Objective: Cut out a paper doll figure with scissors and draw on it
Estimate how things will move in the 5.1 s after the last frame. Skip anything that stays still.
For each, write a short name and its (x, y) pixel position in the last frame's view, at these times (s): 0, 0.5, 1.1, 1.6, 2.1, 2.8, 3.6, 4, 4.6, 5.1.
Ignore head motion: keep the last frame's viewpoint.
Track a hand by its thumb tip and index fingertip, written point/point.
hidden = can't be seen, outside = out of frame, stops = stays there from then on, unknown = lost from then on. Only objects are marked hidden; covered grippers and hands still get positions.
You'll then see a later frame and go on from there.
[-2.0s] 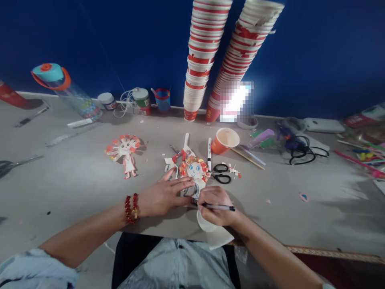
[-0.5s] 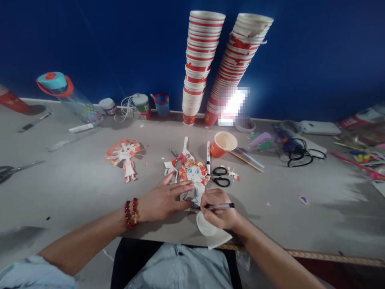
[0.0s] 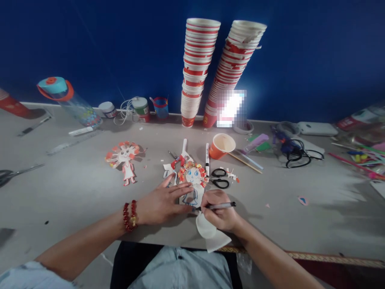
left hand: (179, 210)/(193, 209) (181, 212)/(194, 209) (180, 213)/(192, 210) (181, 212)/(192, 210) (181, 213)/(193, 210) (181, 213)/(192, 210) (180, 205)/(193, 202) stops
right hand: (204, 207)/(206, 213) (202, 207)/(204, 213) (203, 209)/(205, 214) (203, 210)/(206, 216) (203, 208)/(204, 214) (203, 211)/(205, 217) (202, 206)/(203, 210) (201, 207)/(201, 211) stops

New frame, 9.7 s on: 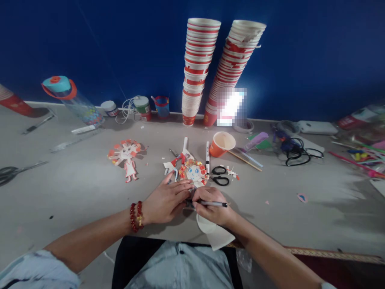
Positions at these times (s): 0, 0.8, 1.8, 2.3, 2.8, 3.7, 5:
left hand: (184, 204)/(196, 195) (183, 203)/(195, 194) (186, 199)/(194, 197) (185, 200)/(195, 196) (185, 200)/(195, 196) (179, 197)/(196, 194) (180, 196)/(195, 194)

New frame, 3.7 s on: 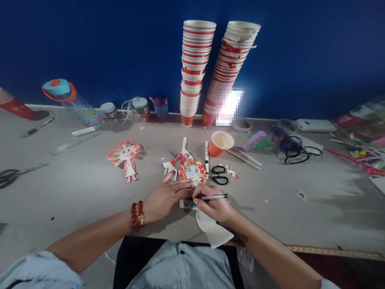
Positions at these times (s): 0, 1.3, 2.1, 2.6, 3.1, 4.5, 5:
pen with black tip and end: (210, 197) (206, 201) (213, 193) (229, 194) (209, 199) (202, 196) (202, 194)
left hand: (179, 196)/(195, 193) (179, 196)/(194, 193) (176, 195)/(194, 191) (176, 198)/(193, 196) (184, 201)/(193, 196) (188, 209)/(195, 199) (187, 211)/(195, 199)
right hand: (195, 199)/(196, 201) (192, 200)/(193, 202) (198, 195)/(198, 196) (212, 187)/(207, 187) (202, 186)/(197, 188) (203, 186)/(195, 178) (204, 186)/(194, 177)

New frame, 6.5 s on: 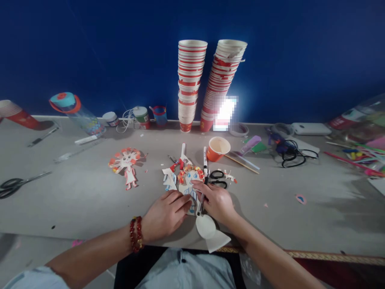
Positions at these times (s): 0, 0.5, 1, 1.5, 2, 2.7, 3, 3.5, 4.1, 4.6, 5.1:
pen with black tip and end: (202, 198) (202, 199) (202, 197) (210, 200) (219, 199) (219, 205) (220, 207) (221, 206) (216, 211) (213, 212) (220, 196)
right hand: (202, 192)/(192, 186) (202, 192)/(192, 186) (201, 192)/(192, 186) (201, 190)/(194, 183) (205, 197)/(201, 200) (205, 201)/(204, 205) (206, 203)/(205, 208) (208, 204)/(208, 210) (202, 199)/(194, 191) (199, 199)/(193, 197) (201, 188)/(192, 184)

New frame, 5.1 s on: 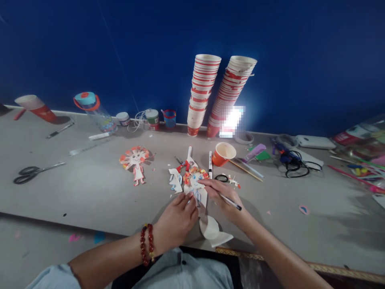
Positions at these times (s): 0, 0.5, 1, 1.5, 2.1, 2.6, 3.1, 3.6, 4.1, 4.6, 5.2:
pen with black tip and end: (226, 198) (204, 182) (204, 182) (204, 182) (204, 180) (205, 180) (205, 181) (215, 178) (215, 213) (212, 217) (215, 218)
left hand: (192, 221)/(197, 208) (193, 222)/(198, 207) (193, 222)/(199, 206) (193, 223)/(198, 206) (192, 222)/(197, 207) (192, 221)/(197, 207) (192, 221)/(198, 207) (192, 210)/(194, 208) (189, 198)/(194, 200) (191, 190)/(196, 190) (186, 184)/(197, 186)
right hand: (207, 189)/(199, 184) (198, 186)/(196, 190) (196, 183)/(197, 189) (196, 184)/(197, 190) (197, 182)/(198, 188) (198, 182)/(198, 189) (198, 182)/(198, 189) (203, 177)/(201, 178) (207, 199)/(201, 198) (205, 203)/(200, 202) (206, 205)/(197, 201)

